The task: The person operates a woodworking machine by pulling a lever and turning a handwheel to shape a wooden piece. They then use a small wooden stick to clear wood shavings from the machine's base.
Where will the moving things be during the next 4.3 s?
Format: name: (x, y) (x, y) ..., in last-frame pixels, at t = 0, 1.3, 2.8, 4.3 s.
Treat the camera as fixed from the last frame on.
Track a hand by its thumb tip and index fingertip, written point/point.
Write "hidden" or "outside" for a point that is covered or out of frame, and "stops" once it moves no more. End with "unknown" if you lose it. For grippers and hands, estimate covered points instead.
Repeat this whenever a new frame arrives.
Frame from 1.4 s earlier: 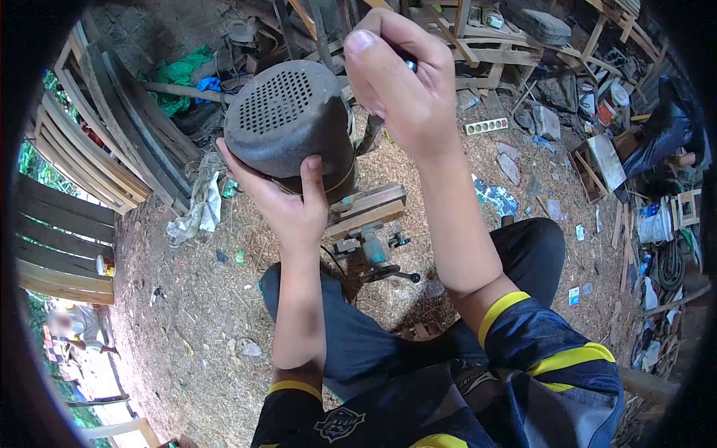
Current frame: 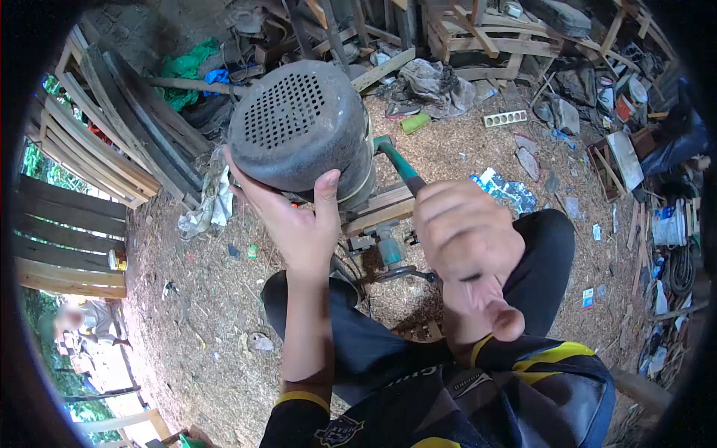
green machine lever with black grip: (412, 181) (362, 86) (400, 110) hidden
thin flat wooden stick: hidden hidden (470, 237) (408, 256)
left hand: (336, 167)/(230, 147) (307, 217)/(239, 180) (463, 217)/(454, 171) (231, 281)/(234, 215)
right hand: (509, 320)/(450, 273) (367, 53)/(362, 49) (452, 267)/(465, 262) (421, 291)/(425, 267)

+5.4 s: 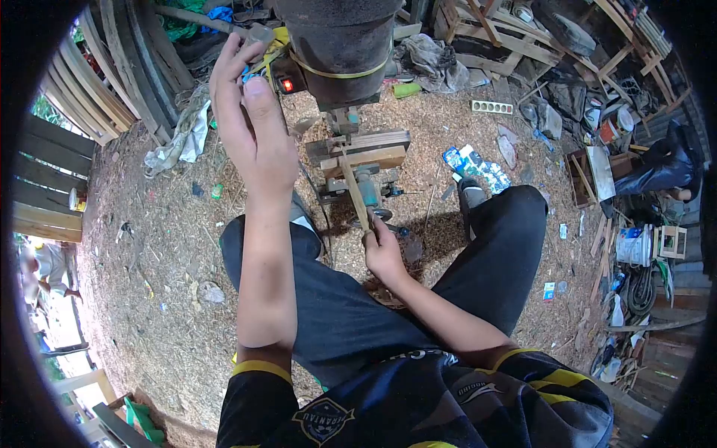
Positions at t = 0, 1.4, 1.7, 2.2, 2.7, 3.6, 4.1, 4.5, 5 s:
thin flat wooden stick: (355, 195) (364, 149) (360, 149) (358, 149) (361, 149) (364, 146) (357, 175) (331, 200) (353, 186)
left hand: (249, 81)/(257, 42) (218, 85)/(223, 53) (219, 81)/(227, 51) (188, 98)/(207, 58) (193, 93)/(210, 60) (226, 86)/(240, 96) (259, 116)/(250, 148) (274, 100)/(269, 136) (278, 100)/(271, 135)
right hand: (367, 232)/(369, 210) (368, 162)/(367, 147) (360, 159)/(360, 146) (356, 156)/(357, 145) (355, 155)/(354, 146) (363, 151)/(359, 144) (366, 200)/(358, 182) (343, 247)/(335, 212) (355, 236)/(351, 202)

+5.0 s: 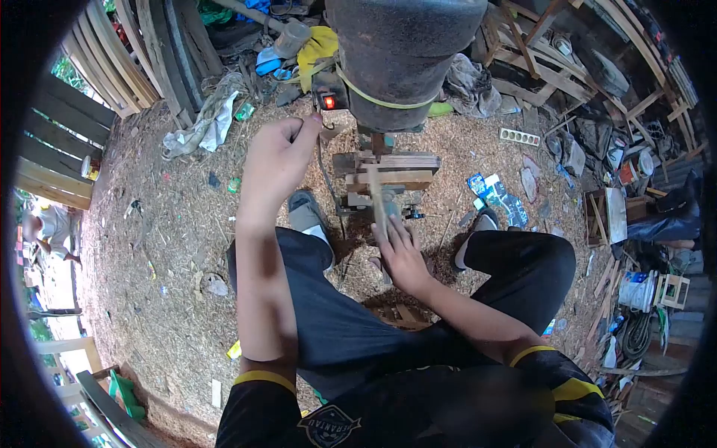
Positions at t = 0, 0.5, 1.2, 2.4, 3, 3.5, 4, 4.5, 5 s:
thin flat wooden stick: (379, 209) (376, 206) (403, 206) (420, 218) (436, 223) (445, 217) (406, 277) stops
left hand: (318, 118)/(305, 153) (329, 119)/(311, 153) (336, 124)/(322, 151) (292, 105)/(302, 142) (298, 91)/(305, 111) (339, 99)/(329, 83) (393, 115)/(376, 42) (443, 149)/(436, 65) (433, 139)/(399, 55)
right hand: (373, 259)/(375, 226) (371, 263)/(374, 228) (384, 258)/(401, 221) (392, 247)/(415, 213) (415, 242)/(434, 218) (426, 247)/(442, 221) (422, 242)/(427, 226) outside outside

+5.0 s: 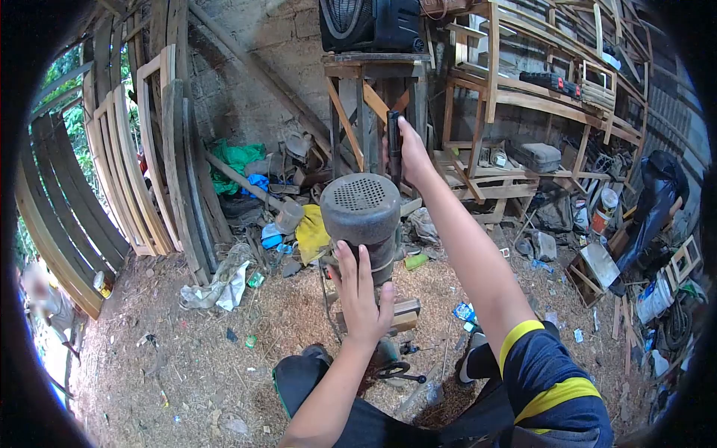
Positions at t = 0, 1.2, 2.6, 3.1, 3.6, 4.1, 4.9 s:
green machine lever with black grip: (394, 146) (452, 232) (423, 268) (419, 270) (419, 285) (424, 286) (427, 273)
left hand: (386, 283)/(361, 247) (379, 276)/(349, 247) (326, 264)/(330, 247) (333, 270)/(333, 244) (333, 271)/(331, 243) (327, 277)/(333, 245) (366, 270)/(341, 236)
right hand: (401, 118)/(388, 134) (417, 163)/(416, 194) (420, 283)/(431, 289) (420, 282)/(435, 283) (420, 296)/(433, 298) (426, 300)/(443, 305) (443, 290)/(444, 302)

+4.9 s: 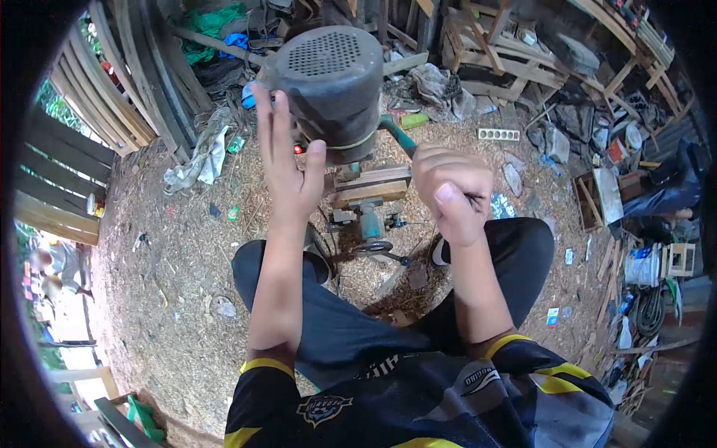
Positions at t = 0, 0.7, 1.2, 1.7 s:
green machine lever with black grip: (414, 152) (428, 164) (396, 36) (371, 62)
left hand: (321, 137)/(282, 87) (350, 145)/(289, 89) (317, 175)/(284, 106) (312, 159)/(292, 108)
right hand: (437, 192)/(436, 203) (414, 173)/(417, 150) (392, 11)/outside (406, 196)/(408, 192)

